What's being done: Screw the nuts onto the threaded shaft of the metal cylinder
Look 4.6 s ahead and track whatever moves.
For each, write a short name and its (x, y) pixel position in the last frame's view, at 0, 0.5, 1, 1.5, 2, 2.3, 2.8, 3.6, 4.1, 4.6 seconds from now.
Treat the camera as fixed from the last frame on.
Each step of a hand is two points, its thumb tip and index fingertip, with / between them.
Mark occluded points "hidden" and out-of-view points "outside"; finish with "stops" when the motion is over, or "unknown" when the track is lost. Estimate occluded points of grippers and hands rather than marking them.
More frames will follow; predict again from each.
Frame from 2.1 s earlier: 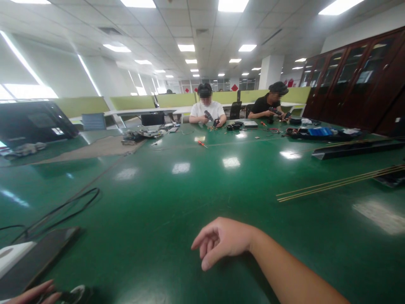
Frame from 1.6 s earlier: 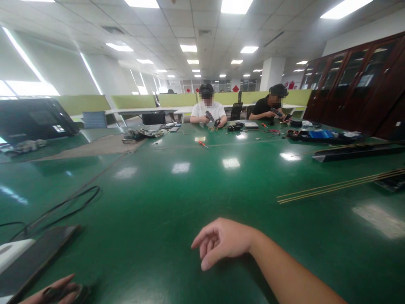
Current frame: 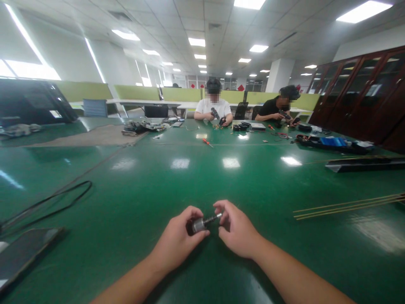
right hand: (225, 231)/(214, 210) (216, 231)/(210, 226) (216, 230)/(212, 228) (217, 230)/(213, 229) (216, 230)/(215, 229) stops

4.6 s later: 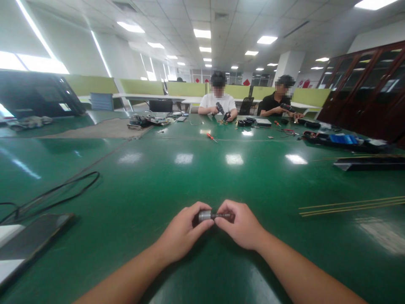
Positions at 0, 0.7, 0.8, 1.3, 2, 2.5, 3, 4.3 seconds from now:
right hand: (217, 220)/(220, 221) (218, 220)/(220, 220) (218, 219)/(220, 220) (220, 218)/(222, 218) (221, 218)/(223, 218) (221, 216)/(224, 217) stops

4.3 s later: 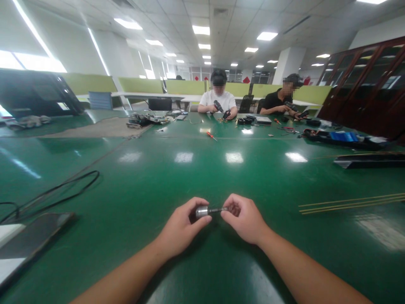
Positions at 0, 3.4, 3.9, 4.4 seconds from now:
metal cylinder with threaded shaft: (206, 211) outside (85, 286) (109, 249)
right hand: (223, 213)/(226, 213) (207, 286)/(197, 259) stops

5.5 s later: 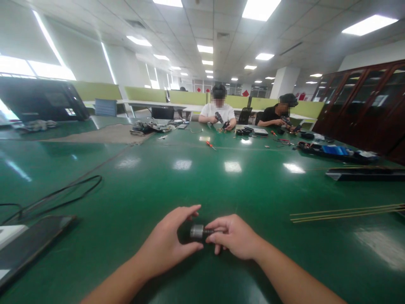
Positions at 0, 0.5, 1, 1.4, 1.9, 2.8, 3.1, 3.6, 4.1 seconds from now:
left hand: (196, 241)/(201, 212) (197, 244)/(199, 224) (198, 233)/(200, 224) (199, 234)/(199, 226) (199, 234)/(199, 226) (199, 232)/(199, 226) stops
right hand: (208, 242)/(203, 236) (212, 236)/(207, 230) (210, 234)/(207, 227) (211, 236)/(211, 228) (212, 237)/(212, 229) (212, 233)/(214, 228) stops

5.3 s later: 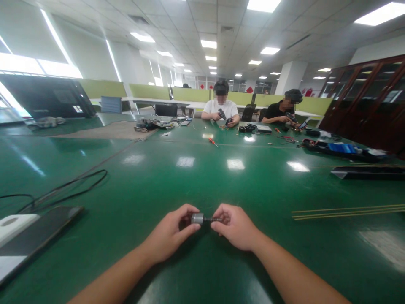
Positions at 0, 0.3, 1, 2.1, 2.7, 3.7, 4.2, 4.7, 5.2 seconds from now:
metal cylinder with threaded shaft: (202, 219) (202, 218) (201, 217) (200, 217) (199, 216) (198, 214) (197, 215) (197, 213) (194, 210)
left hand: (199, 224)/(200, 218) (199, 224)/(200, 217) (199, 223)/(199, 217) (197, 220)/(198, 214) (197, 220)/(197, 214) (196, 219)/(196, 213) (195, 218)/(195, 212) (195, 217)/(194, 211) (192, 213)/(192, 208)

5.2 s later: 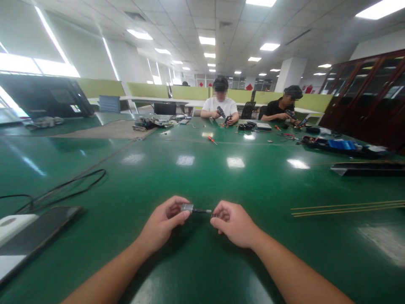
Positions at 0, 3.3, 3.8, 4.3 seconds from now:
metal cylinder with threaded shaft: (192, 209) outside (99, 269) (133, 242)
right hand: (213, 222)/(214, 219) (205, 234)/(210, 236) (204, 239)/(208, 238) (205, 240)/(207, 238)

